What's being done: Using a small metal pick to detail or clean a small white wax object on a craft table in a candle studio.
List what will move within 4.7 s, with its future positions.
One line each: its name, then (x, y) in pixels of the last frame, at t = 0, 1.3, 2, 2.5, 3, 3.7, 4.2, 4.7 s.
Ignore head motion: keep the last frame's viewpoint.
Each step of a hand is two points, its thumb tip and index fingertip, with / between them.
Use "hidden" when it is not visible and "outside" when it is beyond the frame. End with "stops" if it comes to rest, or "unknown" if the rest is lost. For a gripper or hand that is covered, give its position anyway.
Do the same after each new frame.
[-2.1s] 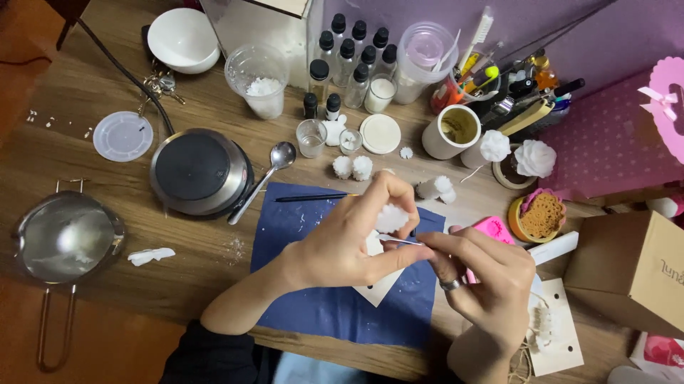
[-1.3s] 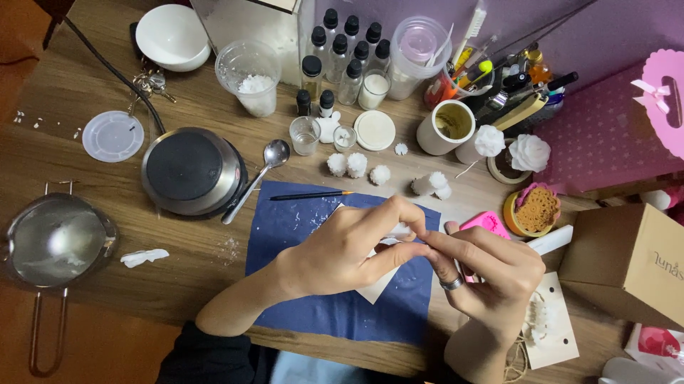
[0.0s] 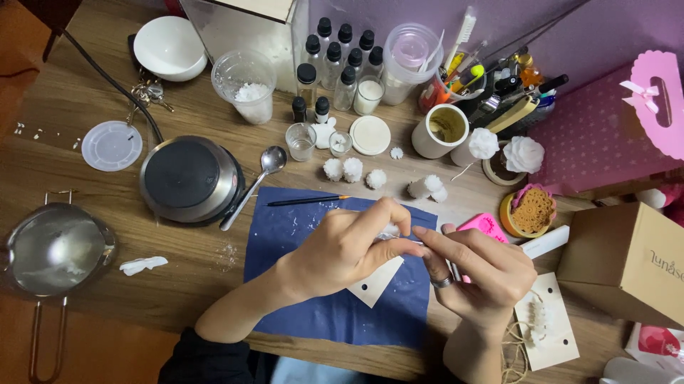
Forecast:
thin metal pick: (417, 242) (417, 242) (433, 245) (415, 244) (413, 245) (427, 241) (419, 253) (400, 266)
small white wax flower: (388, 230) (385, 228) (353, 233) (376, 227) (378, 228) (389, 223) (381, 242) (367, 254)
left hand: (418, 251)/(402, 230) (416, 250)/(398, 227) (396, 236)/(383, 238) (387, 236)/(390, 217) (398, 243)/(387, 221) (415, 245)/(400, 214) (415, 256)/(390, 241) (406, 276)/(382, 262)
right hand: (428, 244)/(421, 232) (432, 242)/(424, 230) (443, 241)/(448, 236) (425, 248)/(424, 237) (428, 249)/(426, 239) (441, 243)/(440, 233) (433, 259)/(432, 244) (423, 259)/(415, 257)

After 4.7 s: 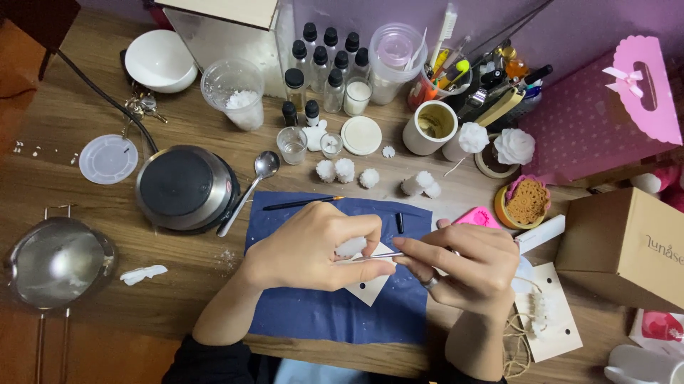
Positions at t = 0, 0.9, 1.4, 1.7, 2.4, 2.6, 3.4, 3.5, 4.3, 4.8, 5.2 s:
thin metal pick: (383, 256) (407, 211) (399, 191) (412, 182) (452, 167) (446, 167) (456, 177) (447, 190) (486, 204) (423, 213) (385, 221)
small white wax flower: (351, 246) (390, 209) (394, 198) (397, 197) hidden hidden (387, 174) (388, 179) (345, 178) (331, 166) (328, 189)
left hand: (388, 266)/(365, 253) (391, 213)/(403, 206) (380, 200)/(390, 193) (392, 207)/(403, 183) (365, 186)/(366, 161) (367, 184)/(363, 161) (391, 191)/(386, 164) (394, 198)/(390, 155) (353, 176)/(379, 174) (324, 153)/(338, 160) (312, 160)/(339, 156)
right hand: (404, 248)/(398, 247) (394, 211)/(403, 191) (384, 209)/(402, 185) (395, 201)/(405, 185) (440, 179)/(444, 174) (436, 180)/(437, 176) (442, 181)/(448, 171) (431, 195)/(439, 181) (584, 295)/(478, 252) (425, 218)/(416, 205) (403, 223)/(404, 223)

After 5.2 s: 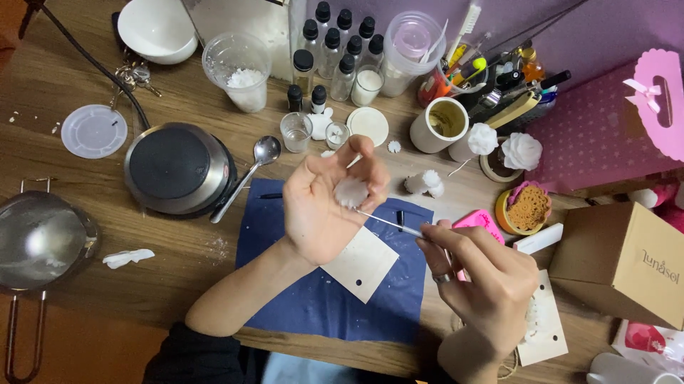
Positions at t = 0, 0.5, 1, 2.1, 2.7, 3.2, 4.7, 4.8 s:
thin metal pick: (406, 229) (404, 233) (403, 241) (386, 244) (385, 264) (382, 260) (380, 258) (378, 255)
small white wax flower: (351, 192) (353, 207) (351, 219) hidden (331, 252) hidden hidden (329, 247)
left hand: (336, 159)/(366, 157) (369, 172)/(406, 153) (367, 187)/(417, 191) (328, 284)/(425, 231) (316, 181)/(440, 178) (324, 249)/(434, 193) (339, 321)/(438, 244) (377, 203)/(414, 194)
right hand: (425, 232)/(426, 232) (428, 239)/(424, 231) (427, 248)/(425, 237) (399, 246)/(399, 258) (411, 268)/(408, 256) (404, 265)/(403, 264) (422, 261)/(396, 262) (400, 260)/(397, 259)

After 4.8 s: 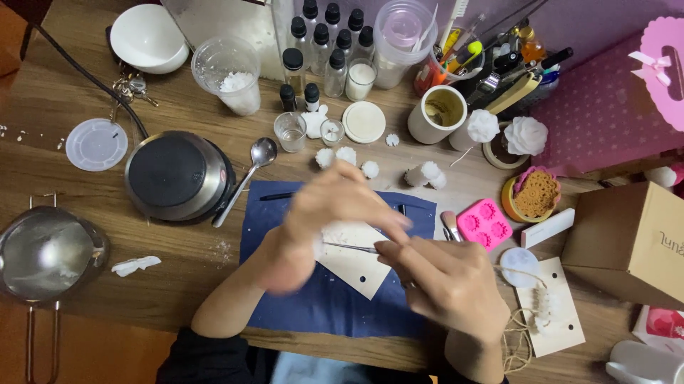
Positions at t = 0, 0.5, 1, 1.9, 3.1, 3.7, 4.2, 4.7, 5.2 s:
thin metal pick: (369, 250) (362, 242) (365, 261) (409, 268) (404, 271) (365, 256) (368, 260) (372, 243) (371, 258)
small white wax flower: (317, 244) (307, 233) (314, 243) (323, 268) hidden (311, 248) (321, 262) (318, 236) (324, 250)
left hand: (364, 198)/(401, 186) (281, 131)/(377, 147) (284, 169)/(388, 176) (393, 237)/(404, 245) outside/(384, 327) (261, 153)/(349, 138) (363, 215)/(398, 236) (227, 189)/(297, 130) (282, 204)/(372, 161)
right hand: (391, 254)/(389, 253) (384, 244)/(376, 233) (380, 266)/(383, 253) (404, 250)/(398, 261) (389, 264)/(375, 265) (375, 252)/(381, 243) (395, 255)/(384, 263) (392, 255)/(382, 237) (384, 264)/(385, 248)

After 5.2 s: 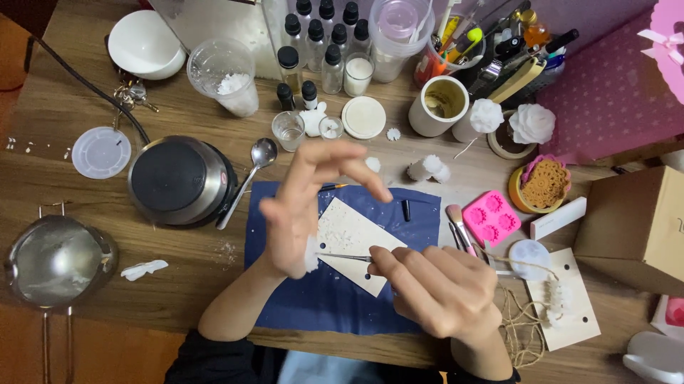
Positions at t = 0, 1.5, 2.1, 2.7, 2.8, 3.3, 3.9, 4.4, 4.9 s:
thin metal pick: (366, 258) (367, 260) (365, 242) (368, 260) (368, 258) (365, 243) (367, 248) (373, 261) (369, 251)
small white wax flower: (311, 254) (316, 259) (309, 242) (317, 253) (317, 253) (320, 253) (316, 237) (322, 256) (320, 259)
left hand: (262, 209)/(360, 159) (245, 252)/(355, 168) (258, 147)/(340, 120) (288, 170)/(380, 150) (277, 185)/(372, 151) (348, 252)/(380, 225) (284, 136)/(356, 128) (283, 191)/(379, 157) (318, 204)/(382, 236)
right hand: (379, 264)/(380, 248) (381, 253)/(381, 255) (377, 243)/(375, 234) (378, 264)/(384, 252) (379, 260)/(383, 253) (373, 238)/(384, 254) (376, 248)/(381, 239) (380, 262)/(389, 258) (384, 247)/(383, 257)

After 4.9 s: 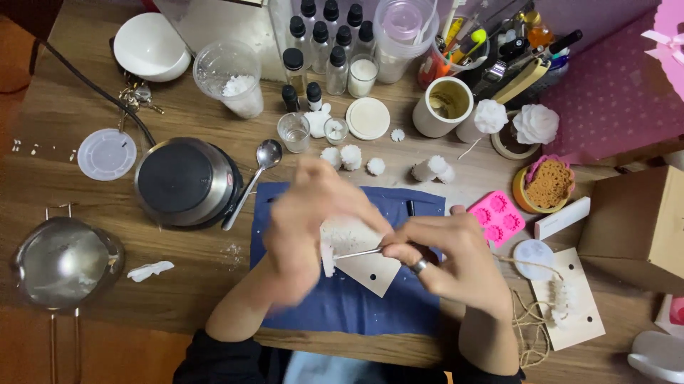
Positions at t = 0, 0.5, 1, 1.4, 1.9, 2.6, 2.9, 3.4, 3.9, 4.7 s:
thin metal pick: (374, 251) (381, 259) (383, 264) (378, 254) (382, 260) (384, 256) (381, 251) (382, 259) (380, 263) (378, 281)
small white wax flower: (327, 258) (328, 254) (331, 275) (333, 264) (329, 253) (335, 264) (326, 247) (334, 249) (326, 268) (330, 269)
left hand: (325, 204)/(388, 235) (324, 171)/(417, 170) (381, 241)/(414, 253) (362, 216)/(369, 251) (297, 178)/(408, 172) (386, 221)/(409, 236) (303, 137)/(382, 144) (301, 201)/(397, 173) (360, 223)/(354, 261) (293, 192)/(412, 186)
right hand: (389, 246)/(388, 257) (395, 265)/(399, 251) (421, 269)/(415, 276) (416, 255)/(408, 267) (397, 271)/(396, 248) (401, 255)/(403, 255) (390, 248)/(398, 240) (394, 263)/(399, 252) (417, 256)/(395, 261) (399, 281)/(396, 273)

